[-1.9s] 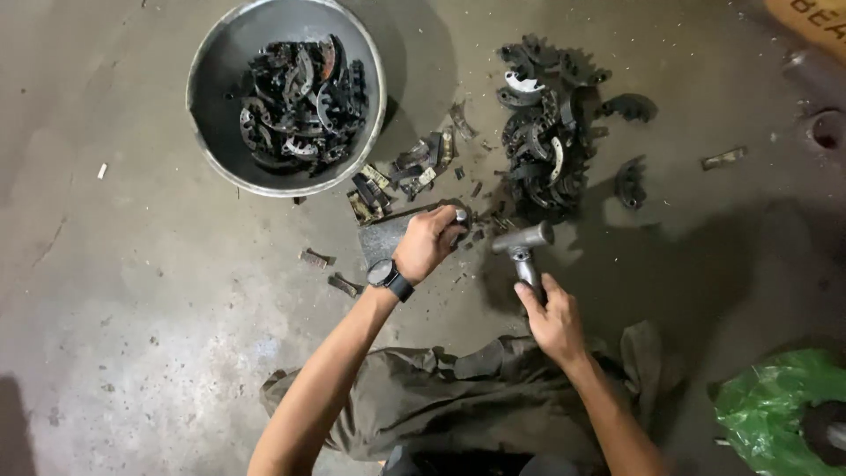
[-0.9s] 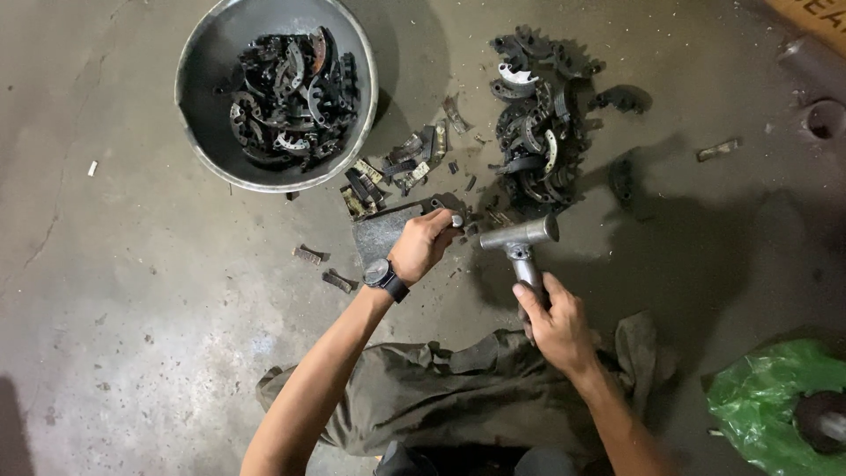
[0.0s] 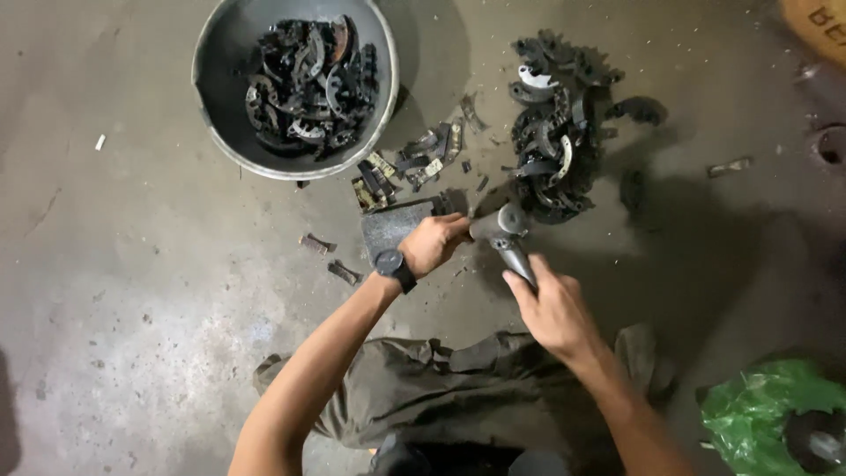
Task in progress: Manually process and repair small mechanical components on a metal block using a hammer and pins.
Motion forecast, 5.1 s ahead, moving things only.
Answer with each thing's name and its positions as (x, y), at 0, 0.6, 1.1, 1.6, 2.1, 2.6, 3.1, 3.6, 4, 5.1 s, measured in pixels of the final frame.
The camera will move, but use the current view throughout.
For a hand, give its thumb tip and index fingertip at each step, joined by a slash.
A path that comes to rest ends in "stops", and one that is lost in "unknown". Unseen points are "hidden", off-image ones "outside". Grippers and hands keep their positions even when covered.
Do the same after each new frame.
metal hammer: (510, 247) (506, 262) (539, 259) (517, 249) (558, 276) (565, 267) (573, 259) (573, 262) (566, 260) (445, 227)
steel chisel: (465, 229) (419, 199) (467, 234) (463, 237) (466, 279) stops
curved metal brake shoe: (451, 206) (451, 206) (451, 206) (451, 206) (435, 202) (390, 213) hidden hidden hidden hidden
curved metal brake shoe: hidden hidden hidden hidden hidden hidden hidden (528, 171) (443, 214) (410, 233)
left hand: (464, 239)/(468, 232) (434, 207)/(428, 204) (454, 242)/(458, 233) (463, 255)/(463, 247) (449, 226)/(445, 219) (419, 219)/(426, 211) (416, 174)/(407, 147) (524, 184)/(523, 169) (432, 228)/(427, 212) (420, 245)/(407, 239)
right hand: (508, 273)/(520, 268) (509, 291)/(520, 297) (532, 290)/(538, 303) (515, 282)/(520, 285) (555, 301)/(567, 299) (562, 291)/(578, 285) (568, 282)/(587, 277) (562, 286)/(580, 287) (557, 280)/(569, 286) (443, 251)/(459, 248)

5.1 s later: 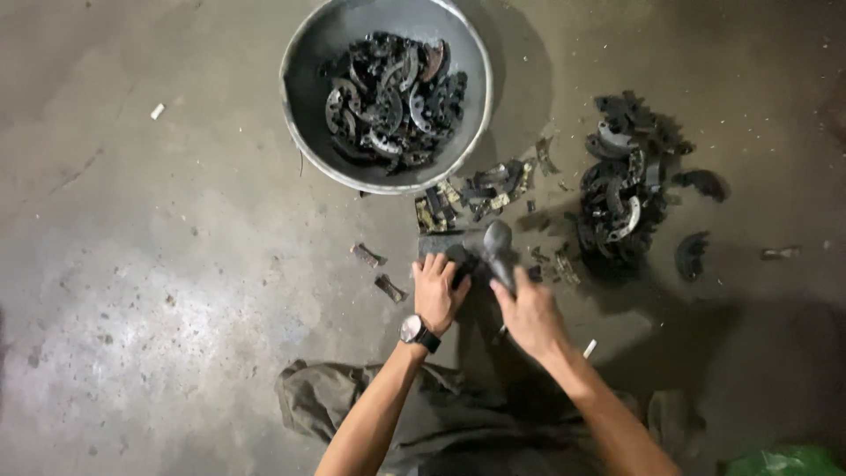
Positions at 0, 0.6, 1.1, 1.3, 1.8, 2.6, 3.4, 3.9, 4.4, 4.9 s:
metal hammer: (500, 260) (524, 255) (540, 248) (501, 269) (515, 266) (509, 238) (515, 243) (581, 319) (596, 334) (593, 322)
curved metal brake shoe: (459, 259) (456, 261) (456, 263) (449, 254) (461, 259) (472, 257) (462, 254) (461, 251) (461, 251) (493, 258)
left hand: (468, 274)/(457, 265) (466, 279)/(454, 277) (464, 280)/(450, 279) (460, 277)/(447, 275) (445, 256)/(438, 257) (454, 268)/(445, 261) (447, 269)/(437, 263) (501, 312)/(511, 289) (478, 244)/(491, 208) (490, 262)/(510, 251)
right hand: (495, 285)/(509, 284) (516, 283)/(533, 269) (523, 278)/(538, 267) (493, 287)/(508, 272) (510, 293)/(524, 291) (514, 275)/(531, 277) (513, 270)/(531, 274) (573, 343)/(578, 349) (592, 360)/(600, 355) (587, 348)/(599, 345)

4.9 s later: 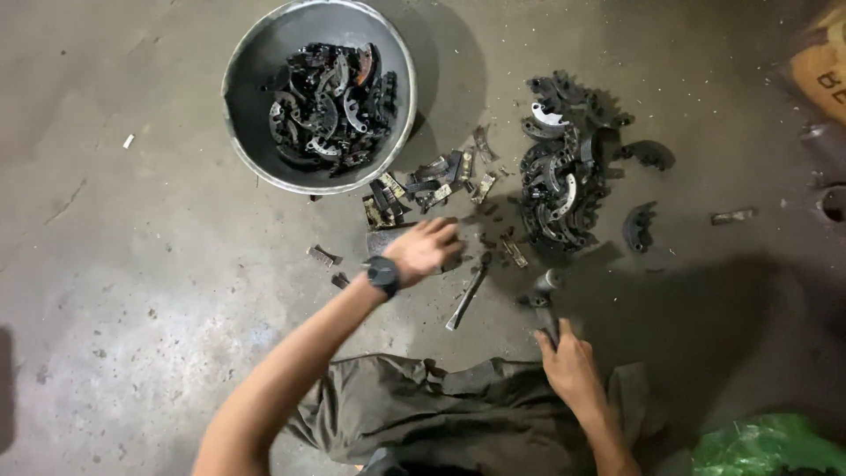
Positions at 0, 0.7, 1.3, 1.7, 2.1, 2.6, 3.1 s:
steel chisel: (467, 295) (478, 269) (473, 277) (466, 221) (476, 232) (479, 235) (485, 242)
left hand: (439, 255)/(458, 242) (480, 295)/(472, 279) (471, 300)/(471, 288) (466, 233)/(463, 220) (468, 243)/(464, 235) (467, 246)/(466, 237) (471, 252)/(473, 241)
right hand: (538, 331)/(554, 328) (534, 330)/(554, 333) (534, 333)/(543, 339) (538, 321)/(541, 325) (526, 331)/(530, 331) (524, 332)/(529, 330) (536, 314)/(541, 287)

